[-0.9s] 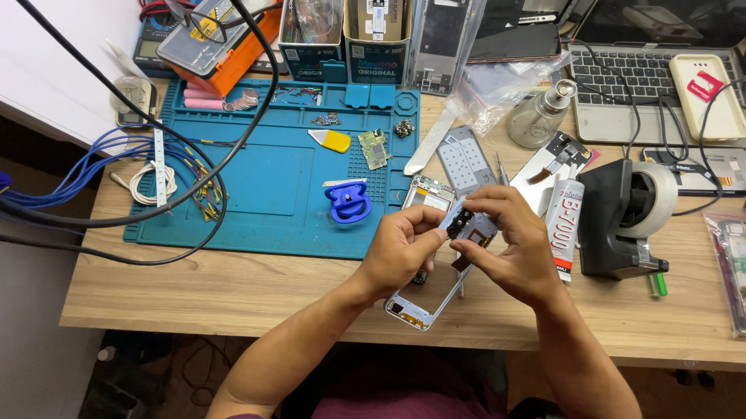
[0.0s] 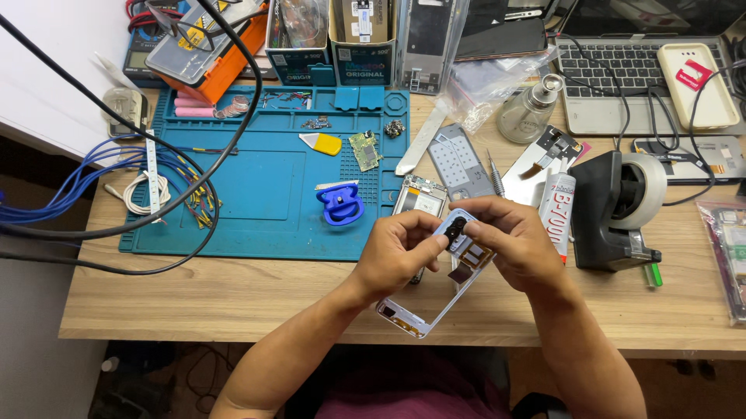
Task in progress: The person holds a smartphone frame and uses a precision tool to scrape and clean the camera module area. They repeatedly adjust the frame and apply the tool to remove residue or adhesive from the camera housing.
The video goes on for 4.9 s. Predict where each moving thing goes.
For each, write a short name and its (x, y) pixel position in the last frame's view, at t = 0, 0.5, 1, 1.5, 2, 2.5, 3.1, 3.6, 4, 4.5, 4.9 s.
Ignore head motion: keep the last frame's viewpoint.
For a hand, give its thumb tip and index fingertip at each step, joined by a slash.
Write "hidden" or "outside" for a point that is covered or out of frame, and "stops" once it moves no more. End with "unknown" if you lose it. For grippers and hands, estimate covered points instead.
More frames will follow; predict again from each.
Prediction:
light blue smartphone frame: (436, 275) (435, 264) (454, 264) (454, 241) (458, 245) (453, 237) (452, 192) (438, 240) (449, 256) (439, 253) (445, 259)
left hand: (445, 241)/(453, 233) (430, 215)/(440, 216) (439, 219)/(445, 218) (423, 200)/(424, 199) (426, 205)/(425, 204) (424, 206)/(423, 204) (394, 193)/(402, 178) (400, 198)/(397, 172) (416, 211)/(416, 191) (423, 215)/(427, 197) (419, 208)/(434, 193)
right hand: (462, 229)/(452, 208) (477, 201)/(454, 192) (476, 190)/(465, 181) (461, 210)/(464, 173) (470, 212)/(469, 178) (455, 217)/(470, 170) (458, 248)/(452, 195) (484, 235)/(435, 229) (469, 222)/(453, 205) (461, 232)/(449, 209) (464, 229)/(451, 211)

